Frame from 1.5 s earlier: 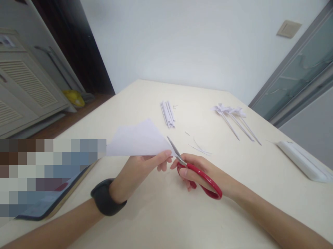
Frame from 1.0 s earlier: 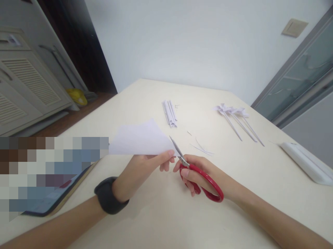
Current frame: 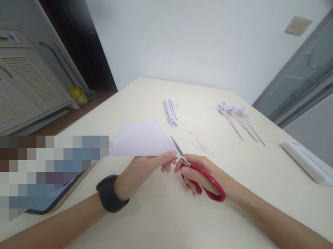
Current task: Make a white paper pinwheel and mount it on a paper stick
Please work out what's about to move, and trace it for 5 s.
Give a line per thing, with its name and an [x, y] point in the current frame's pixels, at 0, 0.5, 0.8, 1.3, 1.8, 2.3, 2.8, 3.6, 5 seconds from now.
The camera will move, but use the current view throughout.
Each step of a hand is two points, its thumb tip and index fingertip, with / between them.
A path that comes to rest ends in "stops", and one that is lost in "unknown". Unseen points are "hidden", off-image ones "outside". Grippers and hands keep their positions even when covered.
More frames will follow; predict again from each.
red-handled scissors: [190, 165] [190, 167] [190, 168] [199, 146] [197, 150] [199, 147] [200, 148] [207, 140] [210, 138]
white paper square with diagonal fold: [151, 142] [151, 143] [151, 144] [166, 156] [175, 166] [176, 147] [173, 161] [183, 158] [185, 153]
left hand: [174, 153]/[166, 169] [175, 152]/[171, 168] [176, 153]/[171, 169] [183, 177]/[182, 189] [183, 175]/[187, 170] [177, 154]/[184, 151] [172, 149]/[183, 143] [188, 171]/[192, 174] [191, 186]/[194, 182]
right hand: [183, 171]/[188, 179] [183, 170]/[182, 179] [183, 171]/[185, 181] [194, 152]/[189, 152] [191, 165]/[190, 155] [193, 157]/[192, 150] [192, 161]/[192, 150] [196, 151]/[198, 141] [201, 147]/[202, 138]

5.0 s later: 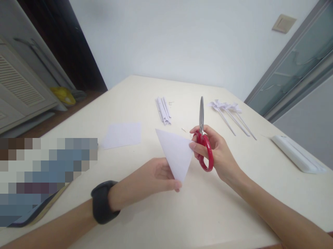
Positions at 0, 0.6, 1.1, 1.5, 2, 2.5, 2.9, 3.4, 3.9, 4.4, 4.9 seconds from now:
red-handled scissors: [202, 135] [196, 138] [196, 139] [191, 144] [185, 150] [197, 144] [192, 152] [187, 140] [187, 137] [188, 134] [162, 123]
white paper square with diagonal fold: [177, 151] [168, 153] [166, 162] [145, 141] [143, 141] [142, 141] [144, 142] [158, 147] [173, 162] [178, 163] [164, 152]
left hand: [184, 184]/[187, 180] [177, 158]/[180, 149] [178, 168]/[176, 168] [164, 146]/[162, 160] [162, 147]/[160, 162] [160, 146]/[159, 159] [161, 146]/[160, 157] [172, 156]/[172, 158] [185, 175]/[192, 162] [188, 175]/[192, 164] [176, 166]/[180, 155]
right hand: [193, 145]/[194, 135] [189, 150]/[189, 138] [188, 151]/[188, 140] [192, 152]/[180, 149] [185, 154]/[177, 157] [203, 139]/[179, 147] [183, 164]/[177, 149] [191, 154]/[185, 137] [201, 132]/[186, 133] [207, 127]/[187, 128] [232, 110]/[214, 110]

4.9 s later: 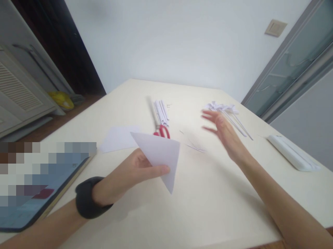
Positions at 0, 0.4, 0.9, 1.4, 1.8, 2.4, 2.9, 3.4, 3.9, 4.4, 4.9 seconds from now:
red-handled scissors: [159, 127] [159, 127] [178, 157] [184, 157] [187, 156] [193, 154] [192, 154] [189, 162] [185, 150] [150, 137] [170, 148]
white paper square with diagonal fold: [161, 154] [166, 170] [179, 198] [178, 193] [180, 185] [174, 181] [173, 185] [174, 191] [172, 181] [162, 158] [177, 196]
left hand: [173, 168]/[176, 157] [175, 183]/[176, 172] [185, 215]/[192, 203] [183, 207]/[185, 193] [185, 199]/[187, 191] [181, 194]/[181, 185] [182, 199]/[180, 185] [183, 205]/[184, 189] [183, 192]/[184, 174] [173, 164]/[173, 153] [186, 208]/[190, 184]
right hand: [225, 113]/[208, 113] [192, 146]/[185, 137] [189, 159]/[185, 163] [198, 159]/[192, 160] [199, 154]/[190, 156] [218, 142]/[207, 144] [209, 147]/[204, 152] [199, 157]/[194, 161] [193, 153]/[190, 153] [185, 156]/[179, 146] [176, 172]/[172, 155]

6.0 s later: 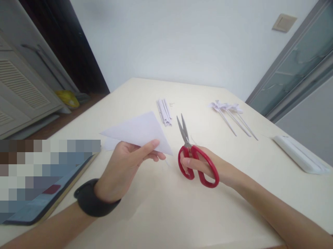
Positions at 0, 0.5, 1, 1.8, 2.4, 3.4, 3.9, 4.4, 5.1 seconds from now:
red-handled scissors: [188, 147] [182, 158] [180, 162] [181, 161] [181, 161] [180, 161] [181, 162] [181, 162] [185, 149]
white paper square with diagonal fold: [142, 132] [132, 134] [135, 134] [131, 133] [133, 135] [133, 134] [132, 134] [132, 135] [140, 139]
left hand: [160, 143]/[163, 142] [159, 144]/[157, 147] [162, 147]/[161, 143] [162, 145]/[162, 141] [163, 146]/[164, 154] [162, 146]/[162, 153] [162, 146]/[162, 154] [162, 146]/[162, 153] [168, 153]/[167, 159]
right hand: [184, 162]/[188, 170] [178, 170]/[184, 175] [179, 175]/[184, 179] [180, 172]/[180, 180] [179, 171]/[185, 180] [178, 173]/[188, 180] [177, 172]/[188, 179] [178, 173]/[190, 179] [182, 158]/[192, 166]

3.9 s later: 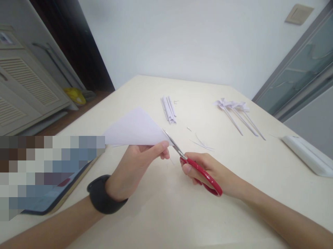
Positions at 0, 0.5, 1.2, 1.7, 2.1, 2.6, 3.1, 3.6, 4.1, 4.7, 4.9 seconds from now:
red-handled scissors: [187, 160] [187, 160] [191, 147] [195, 141] [203, 136] [209, 130] [196, 141] [197, 135] [194, 147] [193, 144] [193, 144]
white paper square with diagonal fold: [138, 131] [138, 131] [146, 135] [168, 149] [188, 157] [192, 154] [182, 156] [179, 154] [182, 150] [183, 165] [184, 173]
left hand: [167, 143]/[167, 151] [167, 143]/[167, 150] [174, 150]/[173, 157] [187, 178]/[191, 179] [187, 186]/[192, 187] [186, 180]/[197, 166] [179, 174]/[187, 155] [178, 173]/[183, 151] [183, 168]/[185, 160] [180, 164]/[184, 176] [187, 170]/[191, 160]
right hand: [183, 170]/[194, 177] [183, 171]/[195, 177] [188, 156]/[197, 164] [189, 157]/[191, 157] [198, 145]/[202, 154] [200, 143]/[198, 145] [191, 153]/[193, 154] [200, 142]/[203, 146] [196, 152]/[192, 149] [193, 154]/[185, 152] [187, 163]/[182, 155]

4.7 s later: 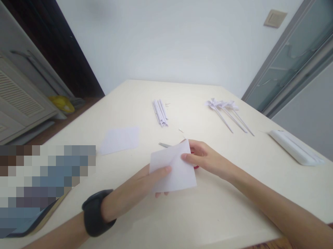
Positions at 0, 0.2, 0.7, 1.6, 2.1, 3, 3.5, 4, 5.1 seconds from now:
white paper square with diagonal fold: [173, 167] [175, 176] [175, 163] [163, 164] [162, 166] [174, 159] [176, 157] stops
left hand: [171, 167]/[176, 178] [177, 173]/[182, 162] [179, 174]/[182, 179] [172, 169]/[181, 176] [177, 170]/[176, 180] [175, 176]/[180, 175] [174, 176]/[180, 176] [178, 175]/[181, 169] [173, 167]/[177, 174]
right hand: [182, 156]/[174, 155] [176, 165]/[172, 158] [183, 156]/[184, 154] [180, 178]/[162, 155] [175, 188]/[160, 155] [181, 160]/[184, 162] [179, 161]/[186, 161] [178, 162]/[185, 161] [187, 149]/[198, 162]

